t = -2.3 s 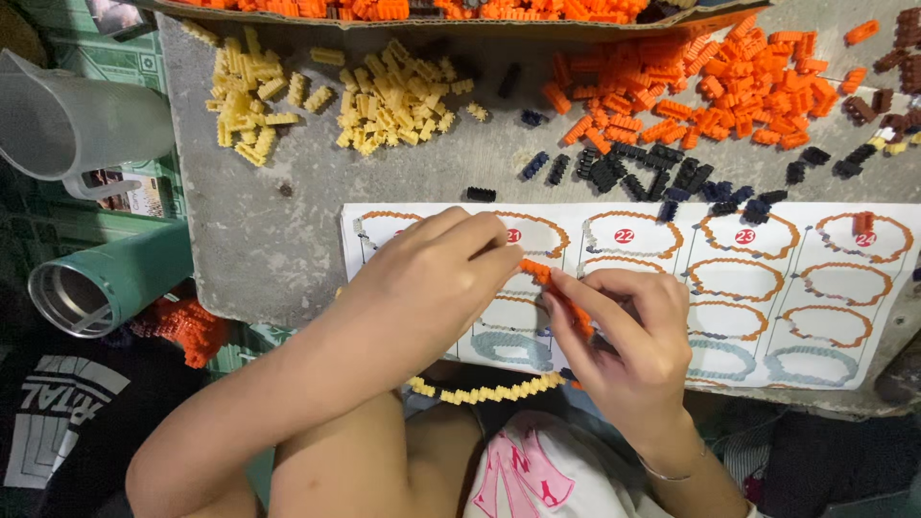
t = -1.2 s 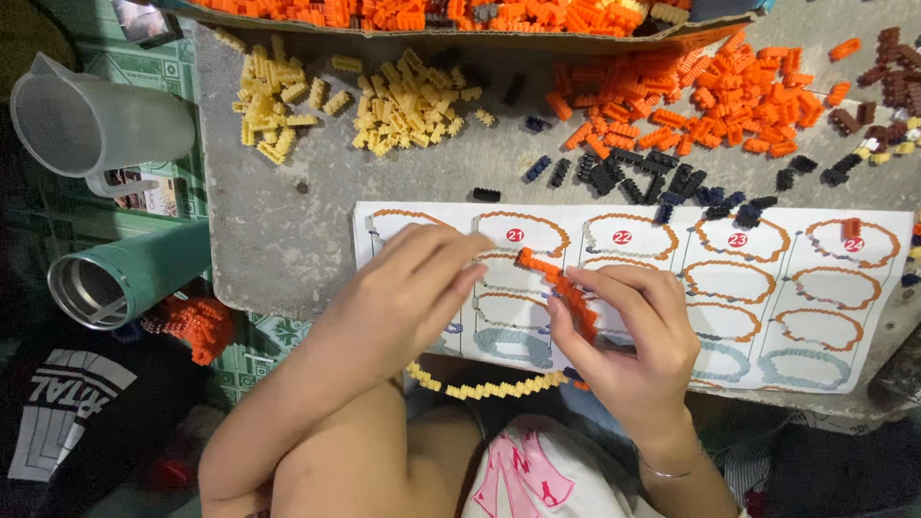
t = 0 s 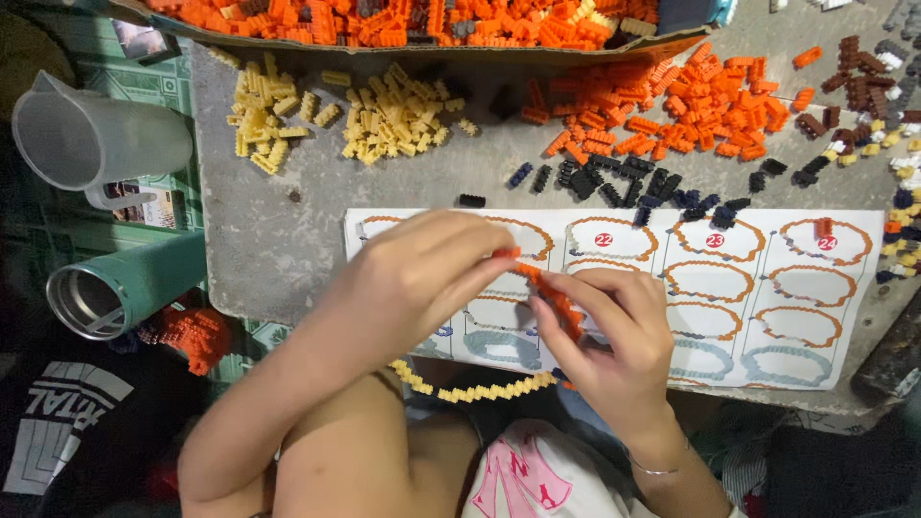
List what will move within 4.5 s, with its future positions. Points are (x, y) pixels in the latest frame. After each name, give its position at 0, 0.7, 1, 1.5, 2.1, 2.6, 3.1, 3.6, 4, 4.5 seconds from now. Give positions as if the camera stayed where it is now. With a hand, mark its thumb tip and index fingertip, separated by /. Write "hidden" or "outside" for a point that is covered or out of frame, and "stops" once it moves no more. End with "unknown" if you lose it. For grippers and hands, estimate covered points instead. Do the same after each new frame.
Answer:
long orange brick: (535, 115) (535, 115) (535, 115) (535, 115) (535, 115) (535, 115) (535, 115) (535, 115) (535, 115) (515, 165)
left hand: (509, 262)/(504, 251) (492, 261)/(495, 244) (492, 258)/(498, 244) (484, 249)/(493, 253) (485, 252)/(495, 253) (476, 251)/(494, 253) (470, 257)/(491, 255) (482, 263)/(491, 254) (462, 258)/(490, 231) (541, 109)/(534, 118)

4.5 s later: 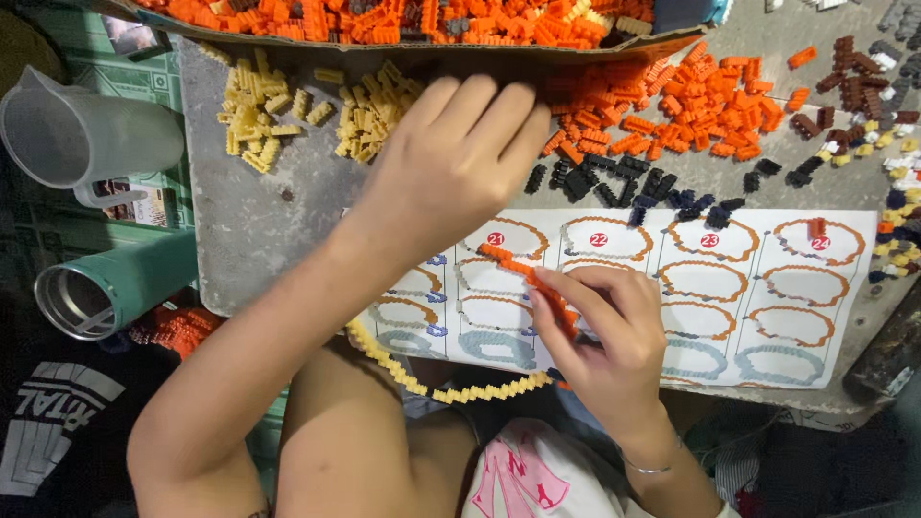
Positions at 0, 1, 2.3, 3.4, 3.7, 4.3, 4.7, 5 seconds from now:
orange and yellow brick chain: (532, 381) (527, 382) (528, 383) (529, 382) (528, 382) (607, 372) (618, 368) (602, 367)
long orange brick: (494, 252) (493, 253) (494, 253) (491, 254) (494, 254) (574, 241) (589, 236) (579, 230)
long orange brick: (509, 163) (477, 247) (478, 248) (466, 245) (466, 245) (546, 235) (556, 230) (547, 222)
left hand: (535, 108)/(528, 118) (440, 258)/(448, 259) (448, 251)/(470, 250) (367, 286)/(345, 273) (387, 348)/(331, 362) (367, 345)/(341, 354) (410, 339)/(444, 315) (403, 318)/(424, 297)
right hand: (535, 291)/(543, 273) (534, 290)/(540, 271) (534, 292)/(540, 271) (531, 293)/(551, 277) (534, 290)/(551, 275) (623, 272)/(637, 269) (649, 263)/(662, 258) (646, 278)/(665, 260)

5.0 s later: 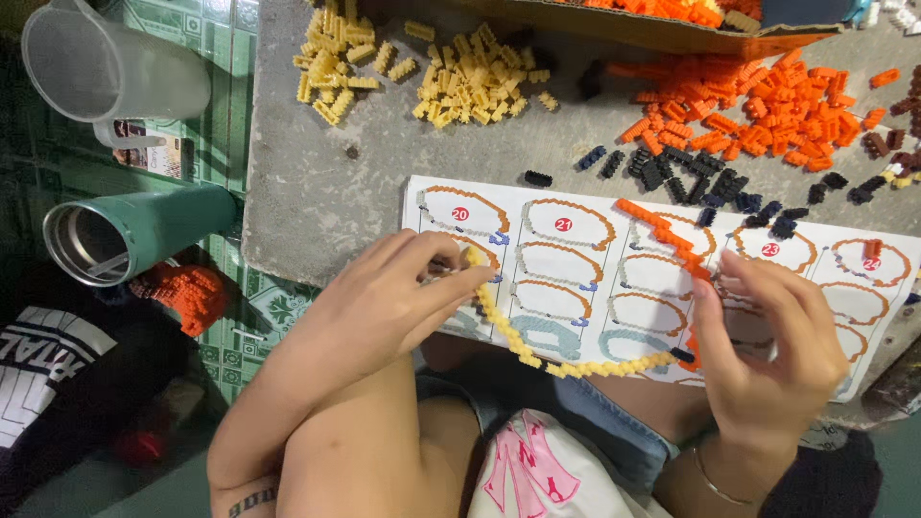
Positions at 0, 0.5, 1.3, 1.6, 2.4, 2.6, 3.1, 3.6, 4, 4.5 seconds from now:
orange and yellow brick chain: (656, 360) (699, 307) (699, 323) (692, 329) (692, 329) (692, 329) (692, 329) (692, 329) (692, 329) (594, 362)
long orange brick: (630, 207) (631, 204) (617, 186) stops
left hand: (460, 291)/(486, 272) (445, 283)/(459, 240) (434, 277)/(452, 251) (436, 277)/(453, 251) (434, 218)/(446, 209) (446, 159)/(460, 146) (436, 149)/(451, 140) (432, 154)/(444, 148) (476, 238)/(470, 229) (476, 243)/(475, 224)
right hand: (706, 277)/(730, 261) (540, 374)/(572, 355) (591, 360)/(591, 361) (616, 357)/(638, 339) (693, 95)/(678, 93) (812, 100)/(806, 72) (772, 143)/(796, 119) (803, 157)/(806, 148) (554, 287)/(532, 273) (562, 301)/(552, 270)

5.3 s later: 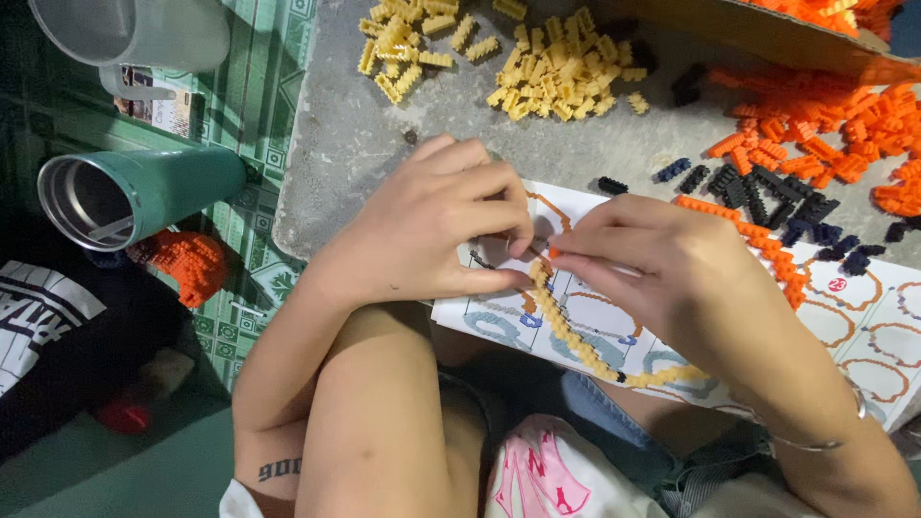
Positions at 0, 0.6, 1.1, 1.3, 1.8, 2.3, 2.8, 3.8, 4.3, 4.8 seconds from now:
orange and yellow brick chain: (684, 373) (642, 380) (699, 371) (706, 370) (704, 369) (695, 371) (784, 329) (740, 364) (714, 381) (588, 425)
long orange brick: (691, 203) (693, 204) (692, 204) (691, 203) (689, 203) (687, 204) (685, 205) (700, 211) (707, 221) (681, 295)
small orange brick: (554, 253) (610, 289) hidden hidden hidden hidden hidden (551, 264) (549, 248) (571, 231)
left hand: (540, 277)/(510, 250) (542, 274)/(534, 247) (538, 277)/(519, 248) (545, 281)/(505, 249) (539, 277)/(503, 244) (541, 275)/(505, 246) (539, 266)/(501, 249) (558, 293)/(524, 280) (550, 274)/(528, 271) (552, 248)/(538, 265)
right hand: (563, 272)/(551, 255) (612, 316)/(626, 291) (581, 274)/(563, 247) (563, 274)/(537, 253) (568, 273)/(535, 250) (571, 276)/(538, 251) (542, 287)/(542, 266) (767, 276)/(819, 265) (786, 308)/(817, 287) (686, 397)/(718, 358)

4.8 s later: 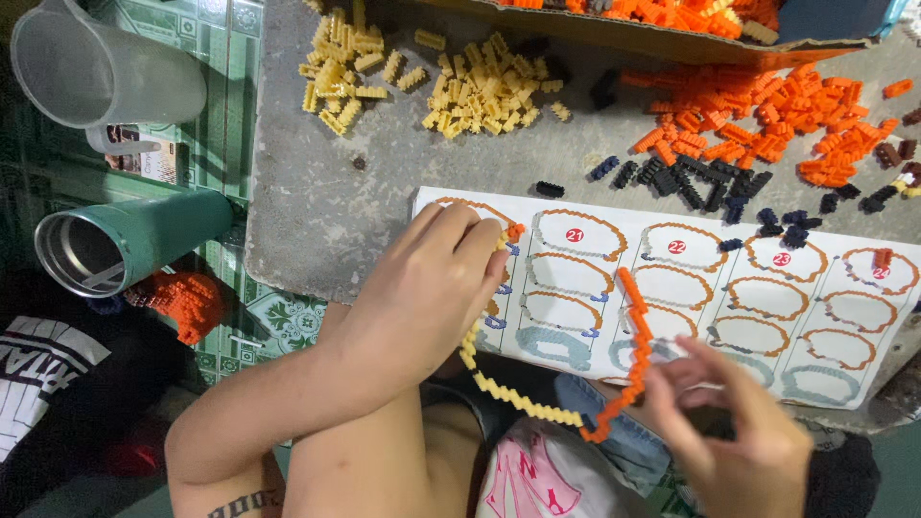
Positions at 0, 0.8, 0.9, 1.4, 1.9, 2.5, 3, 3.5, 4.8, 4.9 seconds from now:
orange and yellow brick chain: (564, 417) (521, 428) (522, 429) (518, 431) (525, 428) (527, 424) (520, 426) (516, 421) (508, 417) (506, 418)
long orange brick: (626, 281) (627, 320) (626, 320) (626, 323) (631, 320) (633, 320) (628, 319) (625, 318) hidden hidden
small orange brick: (515, 232) (534, 236) stops
left hand: (500, 250)/(488, 266) (515, 258)/(510, 235) (515, 257)/(512, 229) (514, 254)/(519, 237) (518, 251)/(522, 236) (517, 249)/(520, 237) (514, 251)/(518, 236) (512, 250)/(516, 235) (513, 252)/(514, 240) (515, 254)/(512, 242)
right hand: (653, 380)/(678, 339) (724, 258)/(749, 243) (731, 255)/(754, 239) (755, 157)/(735, 137) (815, 144)/(822, 120) (817, 140)/(835, 116) (613, 266)/(608, 246) (618, 261)/(631, 248) (596, 298)/(581, 266) (589, 286)/(581, 260)

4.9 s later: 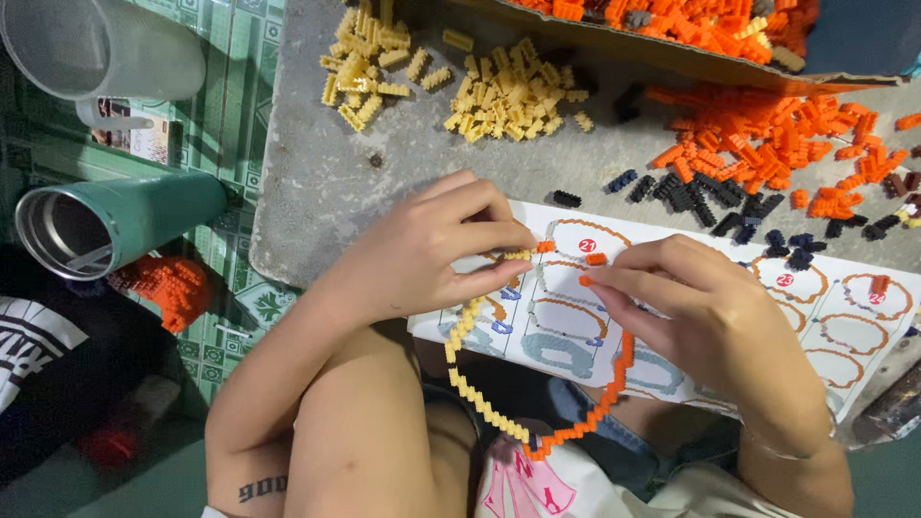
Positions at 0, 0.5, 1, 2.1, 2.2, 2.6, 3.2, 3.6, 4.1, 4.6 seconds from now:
small orange brick: (596, 259) (596, 259) (596, 259) (596, 259) (596, 259) (596, 259) (595, 259) (586, 259) (575, 260) (564, 260)
small orange brick: (586, 281) (551, 259) (549, 258) hidden hidden hidden (554, 262) stops
right hand: (597, 298)/(591, 272) (563, 277)/(568, 269) (563, 270)/(574, 274) (551, 262)/(559, 275) (546, 261)/(560, 283) (549, 272)/(552, 256) (613, 270)/(600, 248) (598, 257)/(586, 238) (587, 276)/(586, 267) (577, 283)/(579, 273)

